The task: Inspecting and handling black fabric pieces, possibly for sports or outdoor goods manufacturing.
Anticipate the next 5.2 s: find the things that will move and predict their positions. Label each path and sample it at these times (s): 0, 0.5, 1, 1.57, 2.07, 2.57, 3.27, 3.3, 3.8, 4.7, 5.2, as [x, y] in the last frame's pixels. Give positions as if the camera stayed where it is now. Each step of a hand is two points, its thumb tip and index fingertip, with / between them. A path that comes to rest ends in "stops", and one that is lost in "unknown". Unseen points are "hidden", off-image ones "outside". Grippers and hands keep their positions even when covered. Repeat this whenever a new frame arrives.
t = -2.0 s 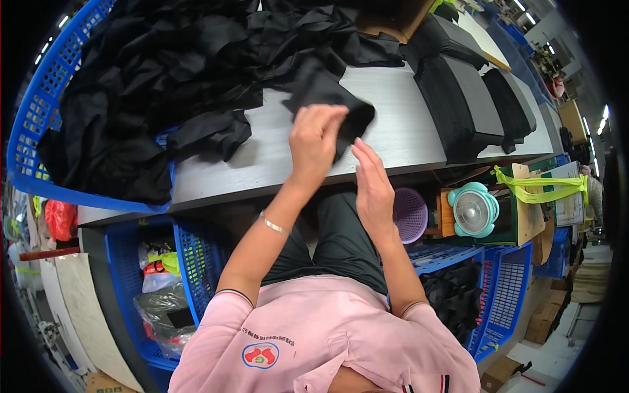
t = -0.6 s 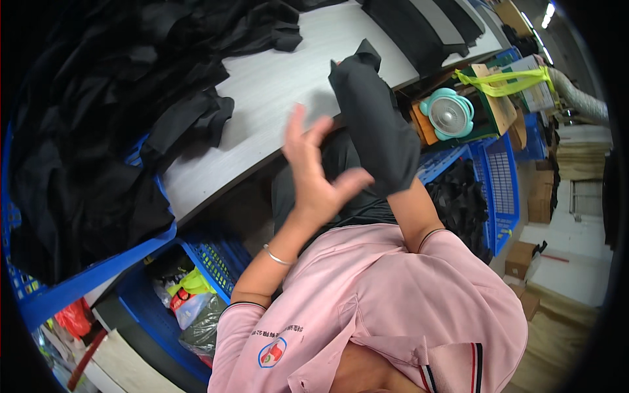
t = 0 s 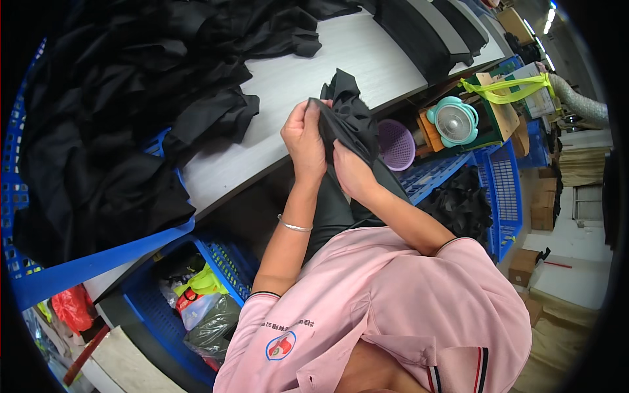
black fabric bag with strap loops: [346, 123] [324, 122] [319, 171] [355, 191] [314, 191] [340, 217] [340, 198] [344, 199] [355, 183] [360, 90] [371, 78]
left hand: [314, 103]/[326, 103] [294, 87]/[298, 92] [279, 109]/[290, 118] [366, 175]/[368, 164] [281, 130]/[286, 113] [341, 150]/[333, 131] [351, 184]/[347, 160] [355, 185]/[350, 160] [359, 172]/[357, 152] [315, 117]/[315, 113] [350, 82]/[353, 79]
right hand: [327, 129]/[318, 120] [370, 162]/[388, 127] [348, 141]/[332, 138] [303, 197]/[302, 202] [357, 173]/[364, 143] [389, 195]/[384, 199] [398, 179]/[421, 153] [397, 180]/[420, 159] [396, 157]/[395, 154] [416, 93]/[411, 89] [387, 101]/[375, 90]

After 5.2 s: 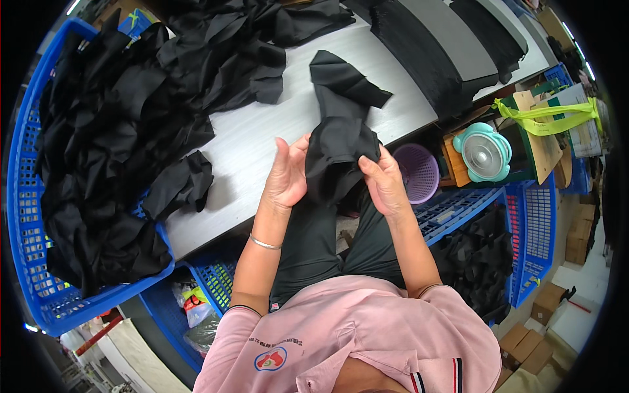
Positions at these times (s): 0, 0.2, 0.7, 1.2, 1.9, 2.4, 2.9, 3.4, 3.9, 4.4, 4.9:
black fabric bag with strap loops: [342, 128] [331, 135] [323, 128] [312, 110] [327, 103] [323, 112] [323, 112] [323, 112] [328, 98] [371, 133] [374, 162]
gray rectangular stiffener panel: [456, 39] [456, 39] [456, 39] [456, 39] [450, 33] [439, 61] [382, 218] [381, 207] [368, 186] hidden hidden
left hand: [304, 142]/[322, 128] [309, 153]/[311, 137] [274, 143]/[270, 138] [267, 157]/[258, 145] [325, 117]/[325, 104] [368, 175]/[376, 152] [370, 225]/[403, 200] [390, 224]/[394, 211] [296, 135]/[310, 111] [378, 232]/[414, 217] [346, 224]/[324, 187]
right hand: [363, 157]/[355, 137] [377, 150]/[351, 141] [359, 142]/[364, 144] [368, 136]/[371, 129] [445, 66]/[461, 53] [439, 105]/[446, 113] [389, 258]/[387, 257] [384, 245]/[386, 220] [380, 211]/[388, 182] [356, 195]/[360, 190] [387, 181]/[379, 165]

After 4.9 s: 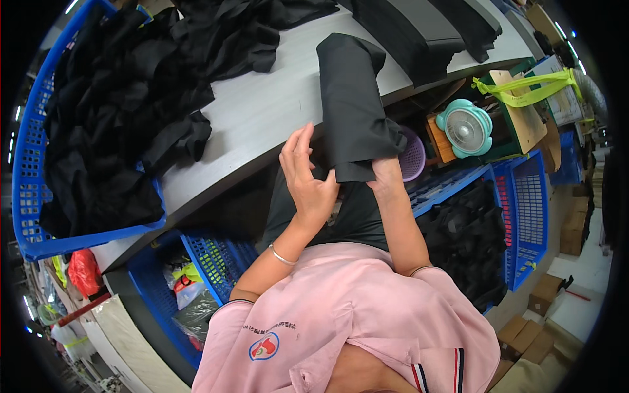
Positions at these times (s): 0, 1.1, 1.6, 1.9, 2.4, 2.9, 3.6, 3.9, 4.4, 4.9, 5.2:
black fabric bag with strap loops: [354, 108] [339, 113] [320, 101] [326, 92] [318, 95] [303, 105] [311, 165] [313, 191] [316, 177] [326, 183] [324, 186]
gray rectangular stiffener panel: hidden hidden hidden hidden hidden hidden [300, 132] [302, 139] [305, 150] [325, 162] [312, 151]
left hand: [331, 166]/[309, 125] [336, 173]/[330, 136] [286, 163]/[285, 140] [307, 157]/[316, 147] [313, 158]/[307, 154] [268, 156]/[267, 138] [291, 163]/[299, 156] [294, 176]/[301, 165] [298, 187]/[299, 174] [305, 192]/[312, 189] [287, 184]/[295, 173]
right hand: [367, 127]/[360, 117] [354, 138]/[344, 128] [324, 143]/[319, 132] [313, 147]/[311, 136] [303, 147]/[304, 136] [310, 157]/[310, 146] [353, 146]/[354, 135] [326, 179]/[325, 180] [342, 157]/[337, 145] [363, 136]/[362, 146] [380, 141]/[388, 153]

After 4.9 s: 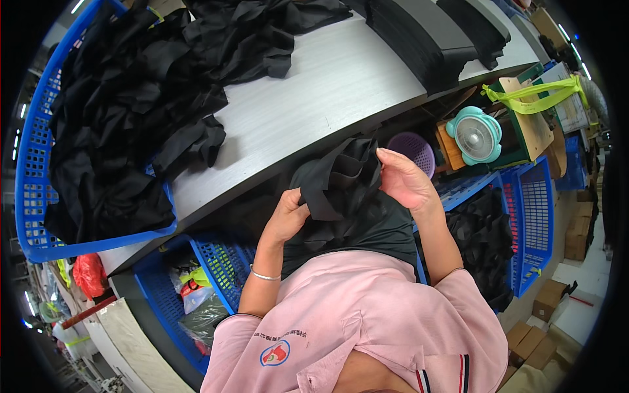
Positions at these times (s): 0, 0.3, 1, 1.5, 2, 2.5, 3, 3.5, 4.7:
black fabric bag with strap loops: [342, 192] [341, 195] [314, 173] [319, 176] [312, 168] [313, 163] [314, 142] [317, 128] [441, 199]
gray rectangular stiffener panel: [342, 171] [330, 160] [302, 136] [308, 139] [295, 130] [296, 128] [307, 97] hidden hidden
left hand: [320, 200]/[327, 197] [302, 192]/[310, 181] [296, 171]/[296, 161] [301, 182]/[305, 185] [299, 176]/[295, 176] [304, 172]/[306, 165] [297, 148]/[293, 136] [328, 128]/[328, 103] [370, 234]/[371, 221]
right hand: [380, 145]/[379, 155] [396, 151]/[405, 163] [349, 158]/[345, 147] [347, 160]/[352, 127] [339, 160]/[337, 137] [345, 156]/[343, 138] [341, 127]/[346, 112] [353, 135]/[354, 119] [436, 235]/[440, 229]

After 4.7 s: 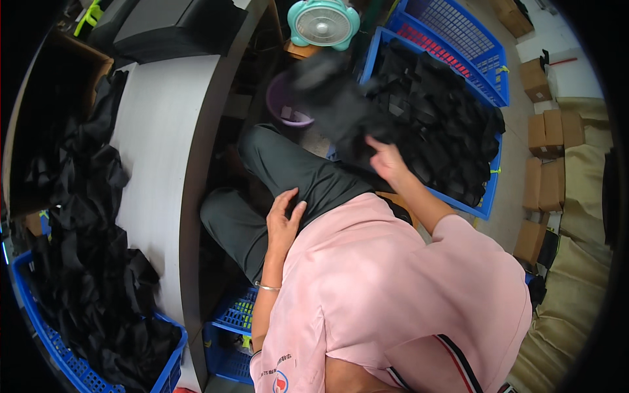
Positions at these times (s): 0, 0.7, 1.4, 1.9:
black fabric bag with strap loops: hidden hidden [136, 201] [166, 218]
left hand: [303, 203]/[296, 192] [317, 201]/[316, 210] [190, 215]/[165, 228] [193, 218]/[187, 212]
right hand: [369, 139]/[369, 129] [276, 138]/[269, 133] [166, 242]/[149, 226] [213, 204]/[203, 202]

